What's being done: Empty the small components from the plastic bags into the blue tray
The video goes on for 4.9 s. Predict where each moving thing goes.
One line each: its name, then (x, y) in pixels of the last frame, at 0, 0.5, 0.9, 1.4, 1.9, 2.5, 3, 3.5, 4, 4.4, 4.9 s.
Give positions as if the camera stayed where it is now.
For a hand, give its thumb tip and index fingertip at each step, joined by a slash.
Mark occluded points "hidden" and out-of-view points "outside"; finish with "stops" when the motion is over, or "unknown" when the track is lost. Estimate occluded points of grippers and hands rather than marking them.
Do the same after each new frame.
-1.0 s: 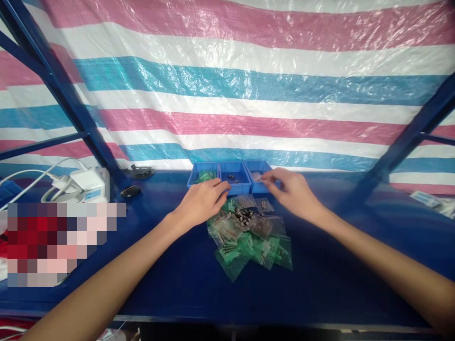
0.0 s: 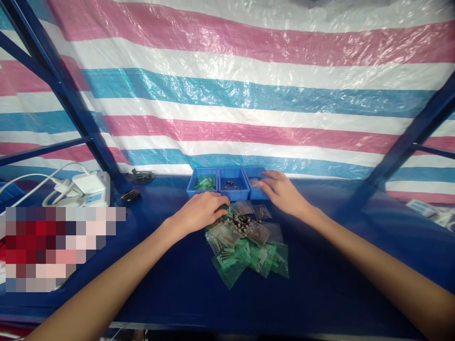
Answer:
small bag of green parts: (230, 210) (226, 206) (227, 202) (236, 198) (247, 199) (244, 199) (243, 199) (241, 198) (228, 179) (205, 180) (206, 182)
left hand: (227, 210)/(229, 207) (221, 199)/(226, 195) (221, 191)/(229, 190) (232, 189)/(235, 189) (244, 215)/(248, 192) (244, 211)/(245, 190) (238, 201)/(234, 188) (236, 202)/(238, 201) (222, 183)/(223, 172) (195, 178)/(199, 174) (203, 179)/(206, 179)
right hand: (261, 183)/(257, 185) (243, 218)/(235, 213) (246, 214)/(236, 200) (250, 206)/(241, 194) (250, 201)/(252, 212) (256, 196)/(251, 192) (248, 201)/(254, 213) (247, 205)/(246, 204) (238, 180)/(234, 172) (213, 173)/(207, 171) (217, 175)/(215, 179)

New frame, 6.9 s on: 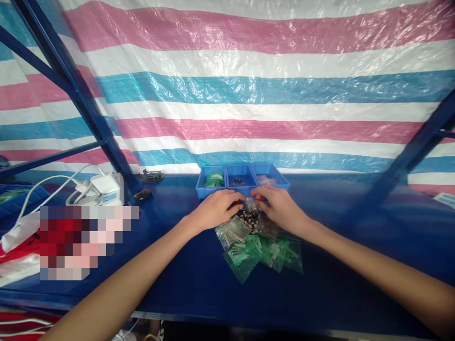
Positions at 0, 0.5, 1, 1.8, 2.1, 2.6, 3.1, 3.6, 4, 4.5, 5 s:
clear bag of metal pins: (250, 204) (254, 197) (252, 200) (253, 202) (251, 203) (253, 196) (266, 175) (268, 181) stops
tiny black component: hidden hidden hidden hidden hidden hidden hidden hidden (244, 208) (248, 202) (251, 201)
left hand: (242, 206)/(247, 201) (242, 202)/(249, 196) (243, 197)/(246, 196) (245, 199)/(249, 196) (246, 199)/(249, 191) (245, 200)/(251, 194) (242, 196)/(248, 187) (243, 208)/(246, 207) (241, 208)/(241, 207) (246, 204)/(248, 199) (248, 204)/(251, 199)
right hand: (259, 200)/(250, 198) (257, 190)/(254, 189) (260, 201)/(247, 195) (254, 195)/(253, 194) (252, 200)/(252, 201) (252, 204)/(250, 184) (274, 172)/(273, 170) (250, 212)/(250, 217) (251, 211)/(249, 214) (252, 205)/(251, 206) (254, 201)/(251, 204)

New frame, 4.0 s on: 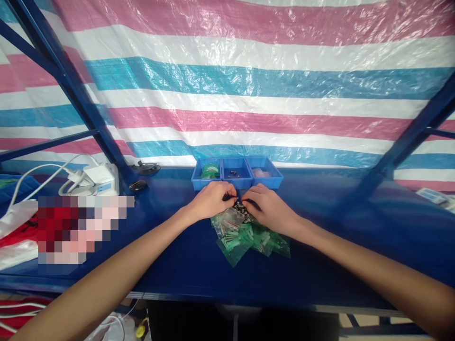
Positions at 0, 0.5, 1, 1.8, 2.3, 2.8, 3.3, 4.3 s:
tiny black component: (237, 199) (241, 192) (244, 192) (243, 192) (242, 194) (243, 191) (242, 193) hidden
left hand: (234, 198)/(234, 198) (239, 194)/(241, 189) (240, 195)/(244, 189) (241, 194)/(248, 188) (240, 190)/(243, 195) (244, 197)/(241, 201) (244, 194)/(233, 194) (219, 190)/(227, 187)
right hand: (244, 201)/(242, 204) (245, 196)/(244, 197) (247, 192)/(243, 195) (243, 193)/(246, 200) (246, 194)/(245, 195) (248, 190)/(244, 191) (247, 193)/(245, 194) (251, 189)/(243, 191)

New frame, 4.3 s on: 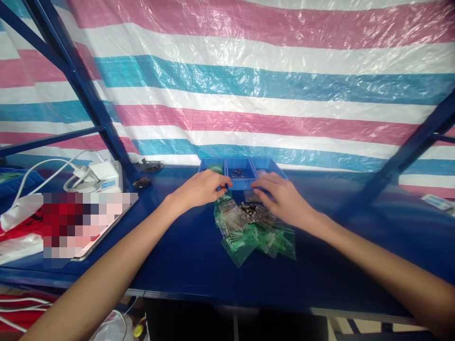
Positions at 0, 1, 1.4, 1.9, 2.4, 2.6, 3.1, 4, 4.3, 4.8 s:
small bag of green parts: (224, 202) (227, 199) (228, 189) (247, 191) (252, 187) (253, 183) (247, 181) (252, 187) (252, 182) (253, 181)
left hand: (224, 189)/(232, 187) (219, 204)/(220, 203) (223, 189)/(223, 189) (243, 183)/(246, 180) (246, 193)/(251, 180) (245, 189)/(249, 180) (237, 189)/(249, 174) (242, 188)/(249, 178) (243, 186)/(245, 170) (241, 190)/(251, 177)
right hand: (257, 189)/(249, 191) (243, 223)/(232, 211) (244, 214)/(235, 203) (253, 191)/(262, 202) (255, 188)/(258, 198) (259, 185)/(248, 188) (259, 190)/(249, 187) (256, 190)/(251, 186) (254, 192)/(251, 194) (254, 190)/(259, 202)

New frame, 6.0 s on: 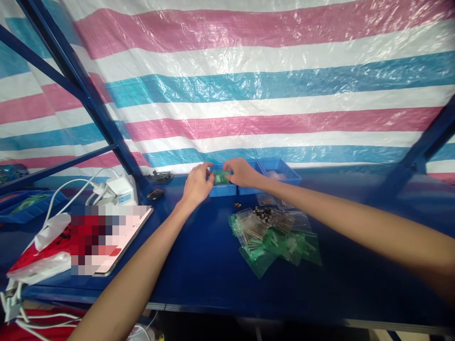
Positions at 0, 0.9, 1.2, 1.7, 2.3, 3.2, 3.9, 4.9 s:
tiny black component: (237, 205) (242, 204) (243, 203) (243, 204) (245, 205) (248, 201) (262, 195) (262, 197)
left hand: (213, 174)/(215, 166) (243, 204)/(245, 204) (243, 204)/(247, 206) (238, 204)/(246, 207) (244, 205)/(248, 207) (250, 203)/(256, 202) (267, 201)/(261, 194) (260, 196)/(263, 195)
right hand: (228, 175)/(223, 171) (266, 202)/(260, 204) (267, 202)/(262, 207) (266, 204)/(263, 208) (266, 205)/(263, 210) (266, 204)/(263, 209) (267, 199)/(262, 199) (266, 197)/(265, 205)

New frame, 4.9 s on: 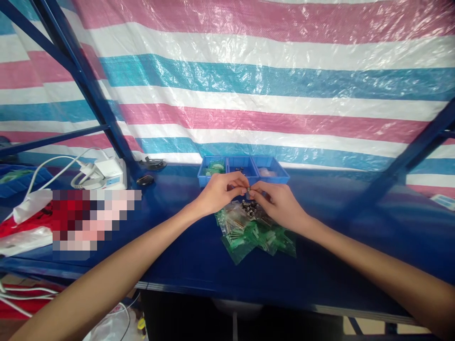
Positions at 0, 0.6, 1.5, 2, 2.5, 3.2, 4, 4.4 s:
tiny black component: (248, 190) (249, 189) (250, 189) (238, 171) hidden hidden hidden hidden
tiny black component: hidden hidden hidden hidden hidden hidden (236, 200) (244, 185)
left hand: (246, 190)/(249, 188) (249, 192)/(253, 193) (245, 189)/(250, 188) (232, 177)/(234, 173) (230, 176)/(234, 175) (231, 177)/(235, 172) (232, 202)/(236, 203) (241, 187)/(245, 187)
right hand: (252, 191)/(250, 198) (257, 191)/(248, 189) (248, 191)/(255, 199) (248, 169)/(246, 172) (261, 176)/(256, 174) (261, 181)/(253, 177) (244, 198)/(240, 202) (249, 192)/(244, 189)

